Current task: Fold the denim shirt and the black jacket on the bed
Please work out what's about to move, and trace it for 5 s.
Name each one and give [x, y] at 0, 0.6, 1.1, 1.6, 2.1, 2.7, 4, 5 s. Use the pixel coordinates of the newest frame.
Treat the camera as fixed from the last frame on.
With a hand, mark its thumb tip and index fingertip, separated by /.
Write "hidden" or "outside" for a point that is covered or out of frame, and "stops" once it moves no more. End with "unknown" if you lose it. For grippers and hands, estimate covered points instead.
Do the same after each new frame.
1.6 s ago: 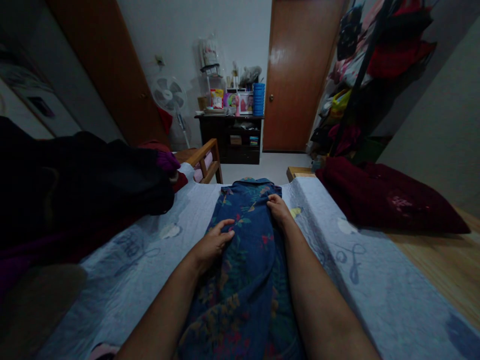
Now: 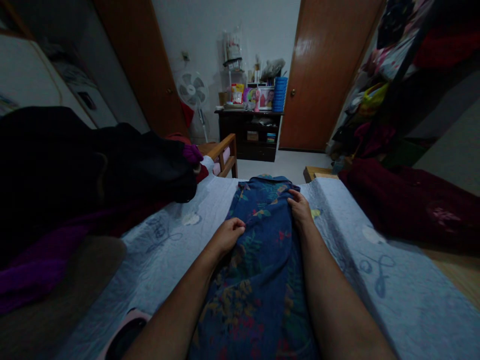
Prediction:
blue floral denim shirt: [261, 255] [260, 257] [260, 263] [260, 283] [256, 299] [260, 306] [258, 332] [259, 313]
left hand: [247, 229]/[246, 229] [254, 235]/[251, 223] [247, 236]/[246, 227] [248, 247]/[240, 248] [236, 251]/[237, 261] [244, 264]/[242, 270] outside outside
right hand: [286, 200]/[288, 191] [283, 202]/[285, 193] [280, 203]/[281, 202] [277, 249]/[279, 248] [278, 300]/[280, 293] outside/[304, 354] outside outside

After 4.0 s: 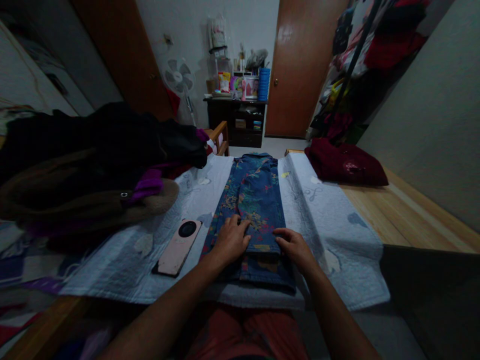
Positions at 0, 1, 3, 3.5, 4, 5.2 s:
blue floral denim shirt: [252, 208] [252, 206] [251, 200] [251, 200] [251, 202] [250, 198]
left hand: [249, 236]/[251, 223] [266, 240]/[269, 225] [264, 192]/[263, 184] [264, 193]/[264, 185] unknown
right hand: [275, 239]/[272, 233] [282, 247]/[275, 239] [269, 161]/[269, 165] [271, 162]/[271, 164] [271, 163]/[270, 164] [268, 162]/[267, 161]

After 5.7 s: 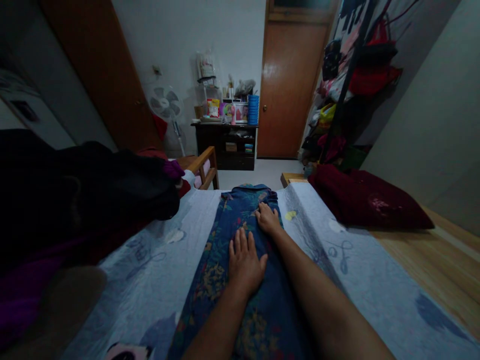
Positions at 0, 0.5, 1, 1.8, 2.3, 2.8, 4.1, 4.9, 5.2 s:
left hand: [264, 253]/[250, 233] [264, 254]/[252, 233] [264, 255]/[255, 233] [264, 255]/[255, 234] [263, 253]/[255, 234] [249, 247]/[247, 228] stops
right hand: [256, 212]/[257, 205] [273, 198]/[271, 195] [271, 196]/[271, 200] [277, 203]/[273, 202] [278, 200]/[276, 197] [269, 201]/[267, 200] [275, 210]/[277, 211] [275, 197]/[278, 193] [276, 197]/[281, 194]

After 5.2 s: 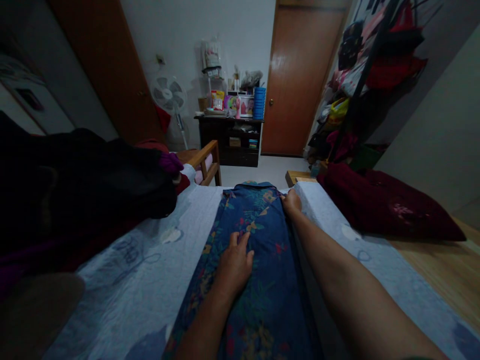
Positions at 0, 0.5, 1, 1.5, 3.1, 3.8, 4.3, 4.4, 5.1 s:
left hand: [251, 251]/[249, 233] [251, 251]/[249, 233] [251, 251]/[249, 234] [251, 251]/[251, 234] [286, 192]/[284, 194] [287, 202]/[292, 198] [293, 214]/[292, 204] [292, 212]/[291, 204] [291, 262]/[287, 240]
right hand: [282, 196]/[287, 194] [274, 201]/[275, 202] unknown

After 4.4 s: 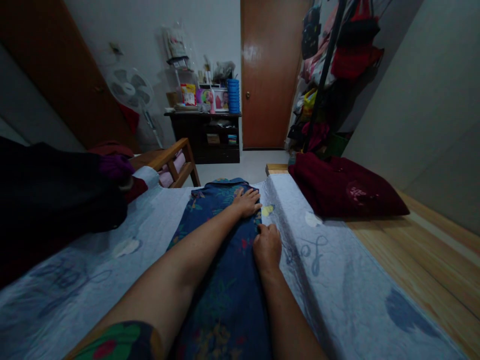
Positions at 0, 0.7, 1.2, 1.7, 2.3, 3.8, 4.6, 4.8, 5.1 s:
blue floral denim shirt: [222, 262] [220, 265] [209, 293] [196, 335] [192, 354] [195, 339] outside outside outside
left hand: [261, 206]/[262, 197] [254, 256]/[253, 235] outside/[243, 351] outside outside outside outside unknown
right hand: [263, 234]/[258, 226] [264, 233]/[260, 226] [259, 253]/[255, 241] [268, 346]/[257, 318] outside outside unknown

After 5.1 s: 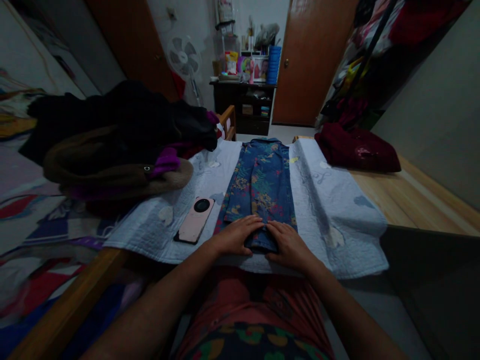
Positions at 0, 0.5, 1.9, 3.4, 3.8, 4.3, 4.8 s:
left hand: [250, 254]/[265, 225] [250, 248]/[266, 225] [250, 229]/[260, 220] [252, 223]/[260, 218] [257, 215]/[260, 213] [247, 228]/[262, 224] [255, 195]/[262, 196]
right hand: [270, 254]/[264, 226] [273, 238]/[266, 230] [267, 225]/[264, 222] [270, 231]/[264, 214] [294, 250]/[292, 212] [280, 230]/[273, 220] [283, 225]/[278, 225]

